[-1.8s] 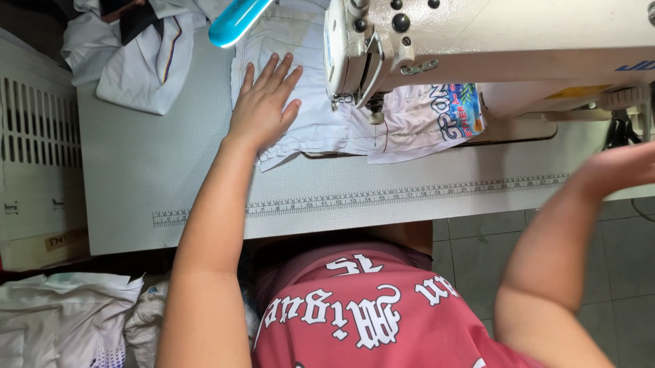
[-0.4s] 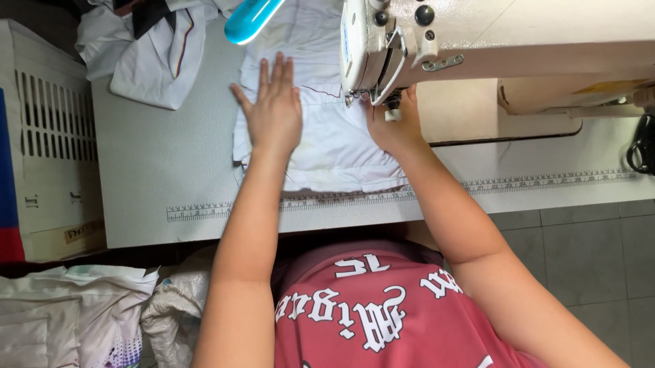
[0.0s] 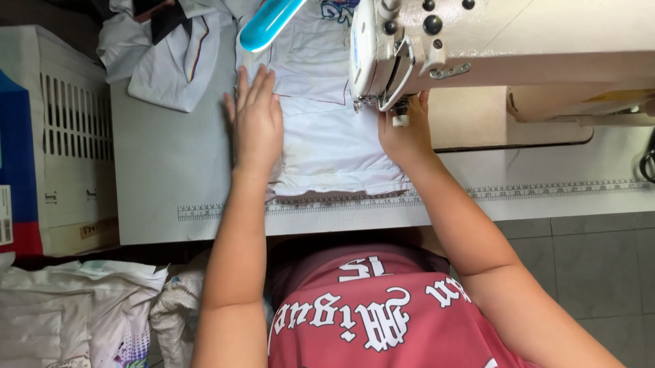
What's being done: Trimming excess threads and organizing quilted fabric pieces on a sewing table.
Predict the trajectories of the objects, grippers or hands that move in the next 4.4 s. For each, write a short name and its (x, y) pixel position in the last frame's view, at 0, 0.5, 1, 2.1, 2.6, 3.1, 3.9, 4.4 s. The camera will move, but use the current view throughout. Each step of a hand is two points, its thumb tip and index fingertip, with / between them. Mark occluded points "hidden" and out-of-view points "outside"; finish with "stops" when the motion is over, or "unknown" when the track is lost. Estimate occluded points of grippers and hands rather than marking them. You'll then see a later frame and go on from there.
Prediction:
white quilted fabric piece with colorful print: (322, 90) (319, 90) (319, 89) (314, 104) (314, 102) (314, 101) (313, 98) (310, 85)
left hand: (277, 98)/(278, 73) (319, 138)/(293, 92) (317, 139)/(289, 92) (311, 171)/(289, 130) (304, 186)/(266, 137) unknown
right hand: (382, 107)/(377, 82) (355, 131)/(367, 95) (356, 134)/(368, 96) (358, 200)/(358, 157) (383, 190)/(370, 181) (386, 189)/(373, 183) (384, 187)/(371, 181) (379, 174)/(366, 166)

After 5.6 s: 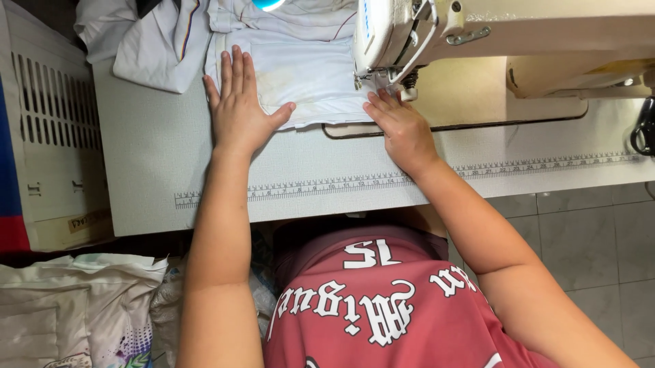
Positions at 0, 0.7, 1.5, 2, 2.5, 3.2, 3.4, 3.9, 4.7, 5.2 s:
white quilted fabric piece with colorful print: (302, 36) (310, 27) (313, 29) (312, 27) (309, 31) (290, 102) (291, 105) (288, 111) (291, 119) (292, 125)
left hand: (293, 105)/(245, 53) (292, 108)/(247, 55) (296, 105)/(251, 54) (298, 103)/(253, 50) (297, 103)/(257, 51) (323, 110)/(321, 103) (321, 95)/(314, 61) (320, 99)/(311, 57) (317, 105)/(289, 60) (298, 114)/(284, 78)
right hand: (394, 118)/(367, 105) (453, 162)/(429, 129) unknown

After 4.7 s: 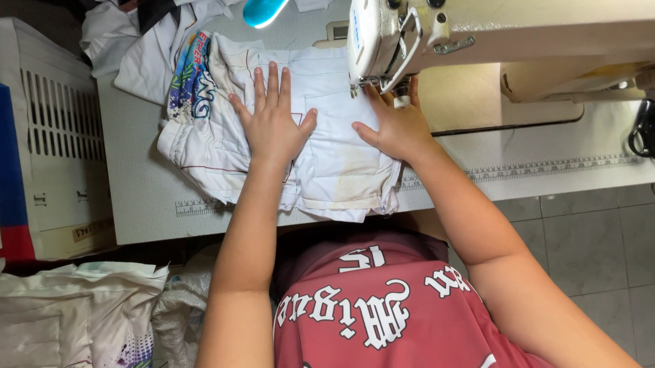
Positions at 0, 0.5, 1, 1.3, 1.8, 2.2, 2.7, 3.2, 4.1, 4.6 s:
white quilted fabric piece with colorful print: (287, 125) (287, 130) (284, 140) (287, 144) (284, 142) (282, 137) (278, 125) (270, 98) (260, 82) (249, 88)
left hand: (312, 110)/(284, 68) (293, 120)/(279, 85) (222, 157)/(186, 138) (220, 151)/(194, 125) (288, 115)/(275, 81) (286, 111)/(274, 78) (281, 98)/(269, 65) (272, 68)/(259, 36) (296, 63)/(302, 40) (326, 58)/(339, 32)
right hand: (354, 125)/(366, 82) (351, 219)/(354, 158) (377, 223)/(364, 172) (374, 223)/(364, 177) (391, 207)/(371, 187) (390, 206)/(372, 186) (389, 193)/(367, 174) (379, 166)/(361, 144) (374, 139)/(358, 119) (382, 143)/(353, 132)

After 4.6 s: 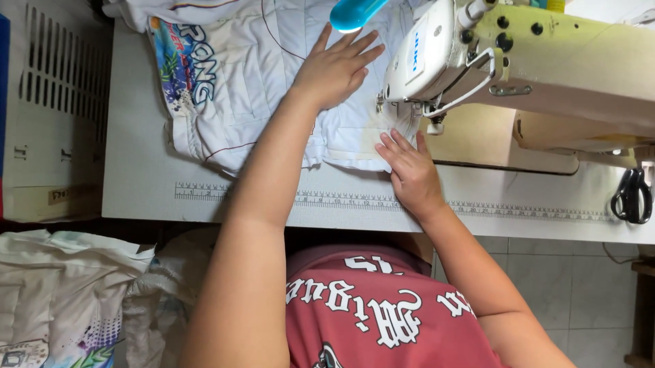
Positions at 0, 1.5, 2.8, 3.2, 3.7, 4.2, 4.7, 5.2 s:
white quilted fabric piece with colorful print: (281, 82) (346, 155) (355, 164) (354, 162) (351, 163) (347, 147) (349, 134) (355, 133)
left hand: (365, 69)/(382, 47) (354, 121)/(349, 73) (292, 73)/(277, 72) (337, 144)/(330, 108) (309, 141)/(311, 102) (307, 125)/(309, 83) (308, 107)/(310, 67) (359, 88)/(378, 66)
right hand: (401, 164)/(377, 148) (383, 138)/(401, 101) (329, 245)/(312, 217) (379, 195)/(400, 158) (385, 194)/(400, 158) (389, 181)/(401, 143) (389, 168)/(402, 129) (353, 217)/(355, 180)

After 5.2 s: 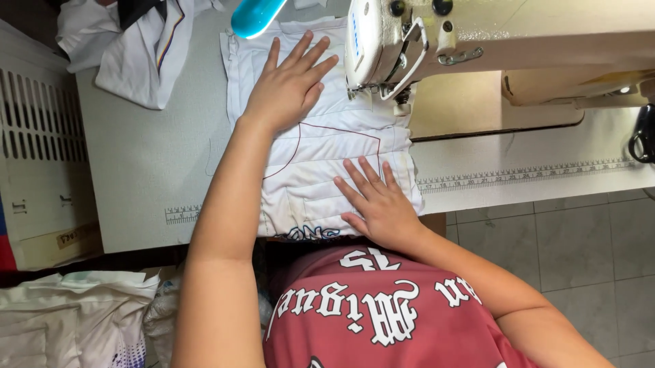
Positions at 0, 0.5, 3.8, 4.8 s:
white quilted fabric piece with colorful print: (325, 131) (365, 143) (386, 145) (393, 127)
left hand: (320, 83)/(335, 57) (326, 116)/(312, 93) (325, 111)/(317, 75) (329, 110)/(335, 75)
right hand: (341, 215)/(335, 178) (422, 167)/(408, 162) outside/(636, 143) (376, 124)/(379, 101)

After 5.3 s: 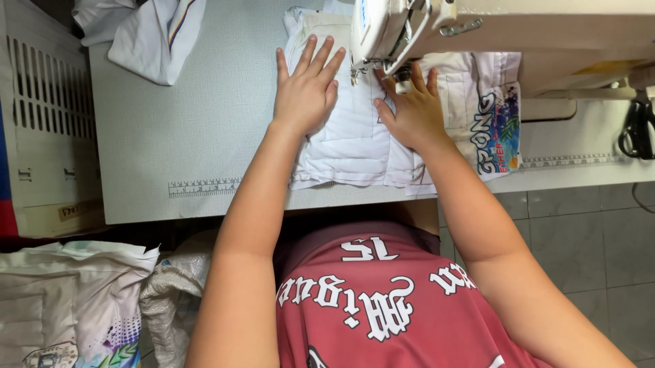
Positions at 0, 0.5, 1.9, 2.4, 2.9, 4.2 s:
white quilted fabric piece with colorful print: (394, 107) (395, 113) (397, 111) (398, 111) (396, 103) (397, 74)
left hand: (335, 82)/(343, 49) (309, 131)/(299, 98) (300, 139)/(293, 103) (300, 138)/(294, 101) (299, 129)/(292, 92) (315, 72)/(316, 36)
right hand: (376, 99)/(376, 69) (398, 141)/(410, 107) (429, 146)/(432, 115) (430, 144)/(432, 114) (429, 135)/(431, 104) (398, 133)/(400, 99)

